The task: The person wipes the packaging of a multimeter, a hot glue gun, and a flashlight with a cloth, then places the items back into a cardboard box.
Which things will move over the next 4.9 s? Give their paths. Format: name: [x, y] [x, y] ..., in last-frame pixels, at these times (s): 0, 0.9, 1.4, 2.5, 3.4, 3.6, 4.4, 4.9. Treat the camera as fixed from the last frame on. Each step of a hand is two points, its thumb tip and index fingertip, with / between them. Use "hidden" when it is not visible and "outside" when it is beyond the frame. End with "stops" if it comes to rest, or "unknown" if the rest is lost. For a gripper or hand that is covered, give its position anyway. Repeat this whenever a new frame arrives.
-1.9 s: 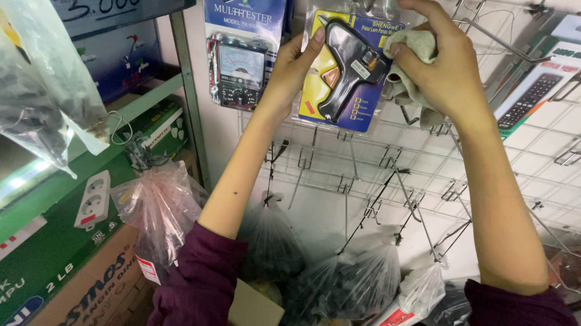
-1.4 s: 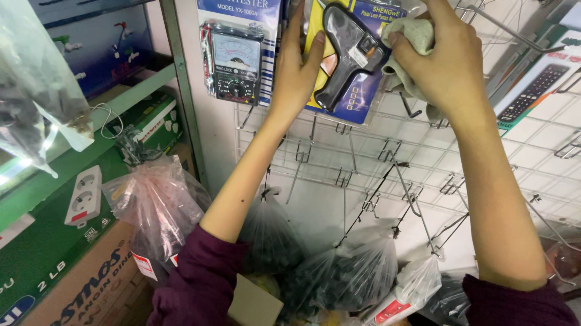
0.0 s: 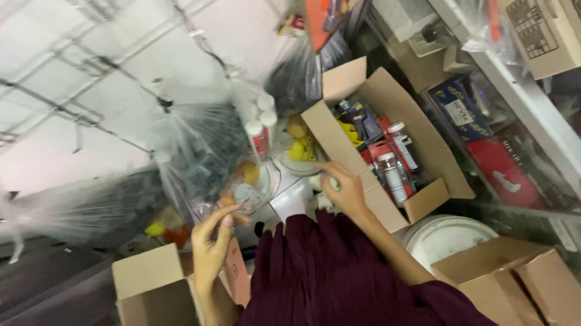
pale green cloth: [324, 190] [374, 150] [408, 149] [276, 160] [263, 160] [287, 139] [302, 243] [275, 199]
glue gun in blue and yellow pack: [358, 123] [365, 111] [378, 102] [267, 214] [268, 221] [269, 207] [237, 189] [210, 208]
left hand: [232, 215]/[241, 203] [360, 159]/[366, 152] [319, 149]/[310, 129] [283, 212]/[263, 188] [266, 200]/[271, 184] [248, 194]/[257, 172] [208, 215]/[222, 185] [207, 251]/[202, 214]
right hand: [325, 179]/[319, 169] [371, 127]/[379, 123] [405, 122]/[402, 120] [273, 159]/[270, 152] [255, 162]/[249, 152] [286, 142]/[274, 127] [297, 243]/[289, 230] [282, 196]/[272, 187]

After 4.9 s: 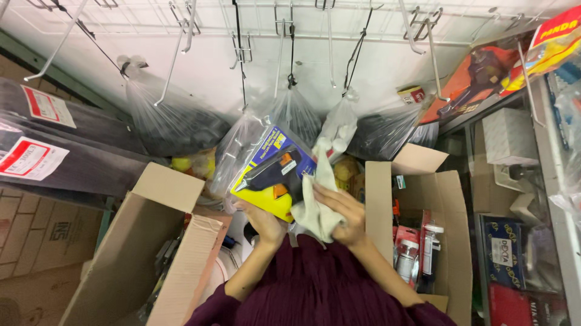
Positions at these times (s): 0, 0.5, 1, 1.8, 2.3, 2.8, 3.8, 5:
pale green cloth: [318, 206] [350, 176] [329, 201] [301, 186] [415, 149] [302, 183] [380, 159] [352, 180]
glue gun in blue and yellow pack: [274, 174] [294, 189] [289, 179] [277, 185] [304, 176] [317, 220] [317, 202] [314, 194]
left hand: [235, 205]/[249, 175] [257, 193]/[269, 172] [288, 206]/[310, 187] [251, 193]/[295, 166] [270, 176]/[285, 163] [302, 194]/[306, 181] [295, 177]/[300, 189] [280, 185]/[289, 194]
right hand: [326, 209]/[323, 195] [334, 198]/[344, 174] [325, 210]/[334, 181] [303, 198]/[311, 170] [399, 168]/[409, 147] [323, 179]/[325, 167] [357, 170]/[363, 154] [343, 175]/[345, 164]

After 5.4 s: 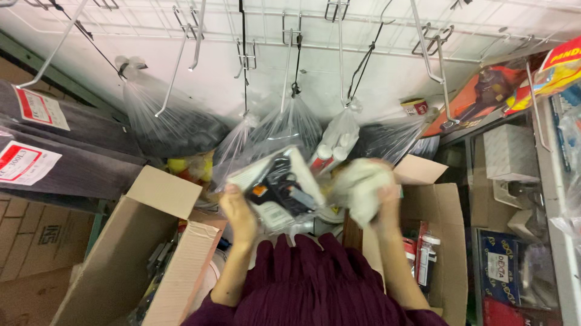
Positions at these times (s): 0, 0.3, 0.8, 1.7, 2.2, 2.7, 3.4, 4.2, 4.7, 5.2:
pale green cloth: [361, 188] [361, 199] [266, 224] hidden hidden outside outside [231, 216] [299, 283] [428, 297]
glue gun in blue and yellow pack: [277, 190] [310, 195] [233, 189] outside outside outside outside outside hidden hidden
left hand: [234, 191]/[251, 191] [281, 191]/[284, 194] [265, 228]/[259, 200] unknown
right hand: [355, 182]/[359, 171] [355, 193]/[352, 188] [252, 243]/[255, 221] unknown

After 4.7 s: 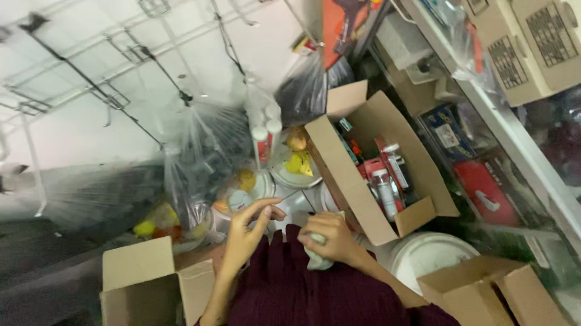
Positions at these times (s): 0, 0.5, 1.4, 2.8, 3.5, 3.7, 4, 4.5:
pale green cloth: [317, 251] [418, 192] [432, 185] [400, 166] [364, 192] [352, 199] [372, 175] [368, 193]
dark flashlight in red pack: [396, 168] [396, 168] [394, 163] [362, 220] [296, 193] [269, 201] [266, 205] [302, 201]
left hand: [269, 209]/[279, 202] [389, 184]/[396, 179] [392, 151]/[379, 129] [393, 199]/[385, 180] [297, 202]/[302, 197] [271, 212]/[270, 205] [261, 219]/[260, 205] [306, 215]/[305, 212]
right hand: [302, 241]/[307, 237] [416, 169]/[432, 156] [424, 164]/[430, 158] [386, 173]/[387, 166] [370, 195]/[348, 172] [349, 202]/[341, 189] [396, 156]/[373, 154] [361, 164]/[356, 179]

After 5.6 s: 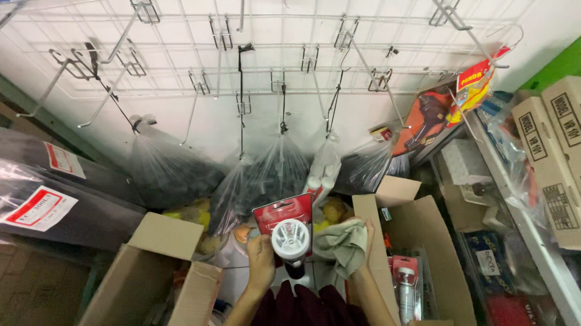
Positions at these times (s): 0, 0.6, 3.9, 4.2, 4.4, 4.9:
pale green cloth: [343, 245] [317, 260] hidden outside outside [495, 209]
dark flashlight in red pack: [290, 237] [292, 263] outside outside outside outside
left hand: [265, 235]/[278, 249] [251, 251]/[258, 262] outside outside outside [440, 190]/[445, 187]
right hand: [369, 221]/[350, 221] [338, 251]/[326, 232] unknown

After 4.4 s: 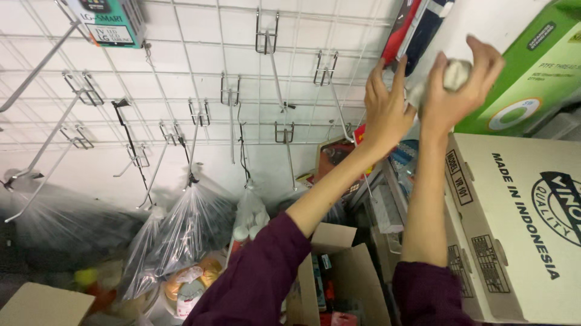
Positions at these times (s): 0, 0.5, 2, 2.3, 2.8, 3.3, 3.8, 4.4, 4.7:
pale green cloth: [451, 77] [335, 299] outside [271, 324] [207, 325] outside outside outside outside
white flashlight in red pack: [343, 320] [343, 320] [301, 285] [266, 289] outside outside outside [64, 321] outside
left hand: [413, 105]/[405, 56] [289, 274]/[298, 268] [274, 301]/[281, 267] [244, 295]/[258, 273] outside/[217, 306] outside outside outside outside
right hand: [445, 63]/[468, 47] [339, 284]/[344, 281] [292, 302]/[324, 270] [280, 316]/[289, 279] [195, 323]/[210, 296] outside/[183, 325] outside outside outside

